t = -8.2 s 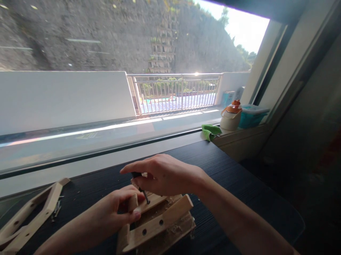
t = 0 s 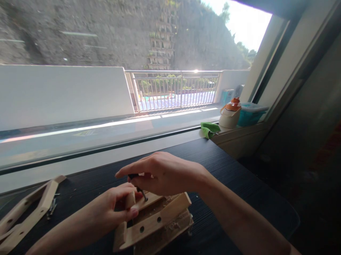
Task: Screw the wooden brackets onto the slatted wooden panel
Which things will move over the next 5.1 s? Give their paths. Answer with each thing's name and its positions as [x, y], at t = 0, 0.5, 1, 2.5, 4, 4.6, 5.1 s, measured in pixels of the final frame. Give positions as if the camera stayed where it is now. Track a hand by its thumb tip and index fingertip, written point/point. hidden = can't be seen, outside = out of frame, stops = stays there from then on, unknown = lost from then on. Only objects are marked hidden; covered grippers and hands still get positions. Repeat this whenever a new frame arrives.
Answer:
right hand: [135, 181]/[117, 177] [132, 184]/[117, 179] [136, 179]/[119, 174] [134, 176]/[123, 171] [133, 181]/[116, 175] [132, 182]/[114, 178] [132, 182]/[113, 178]

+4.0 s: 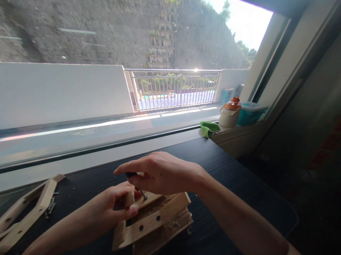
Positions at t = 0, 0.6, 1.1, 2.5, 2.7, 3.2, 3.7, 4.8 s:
right hand: [132, 180]/[115, 174] [131, 181]/[112, 177] [130, 181]/[111, 177] [130, 181]/[115, 175] [131, 174]/[123, 167] [129, 180]/[114, 175] [124, 188]/[105, 185] [132, 177]/[118, 169]

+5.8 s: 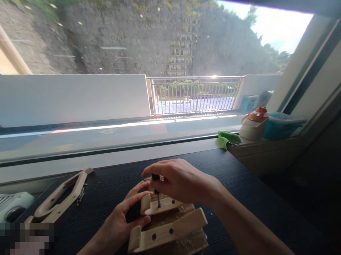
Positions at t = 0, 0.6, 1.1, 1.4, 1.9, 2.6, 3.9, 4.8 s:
small black-handled screwdriver: [157, 186] [155, 188] [153, 191] [156, 186] [157, 186] [158, 188] [145, 191] [157, 186]
left hand: [150, 214]/[152, 194] [151, 218]/[154, 207] [149, 221]/[155, 204] [150, 221]/[155, 204] [149, 219]/[155, 204] [146, 219]/[151, 200] [141, 214]/[146, 197] [144, 213]/[148, 198]
right hand: [151, 181]/[143, 177] [151, 185]/[142, 183] [152, 189]/[138, 187] [150, 181]/[142, 177] [152, 181]/[143, 174] [151, 183]/[144, 179] [148, 192]/[131, 185] [152, 181]/[145, 175]

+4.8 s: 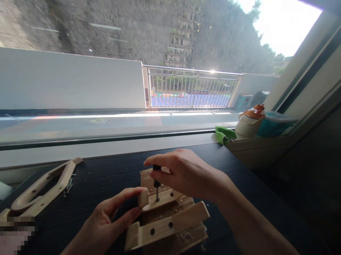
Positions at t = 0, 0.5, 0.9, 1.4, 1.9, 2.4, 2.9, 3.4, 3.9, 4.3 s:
small black-handled screwdriver: [157, 179] [155, 185] [149, 186] [153, 179] [157, 181] [157, 180] [155, 182] [153, 185] [154, 184] [154, 182]
right hand: [151, 174]/[143, 167] [151, 182]/[144, 181] [150, 188]/[130, 182] [151, 183]/[137, 179] [154, 178]/[144, 170] [154, 176]/[146, 169] [151, 180]/[141, 174] [152, 184]/[135, 176] [154, 188]/[139, 186] [147, 185]/[145, 180]

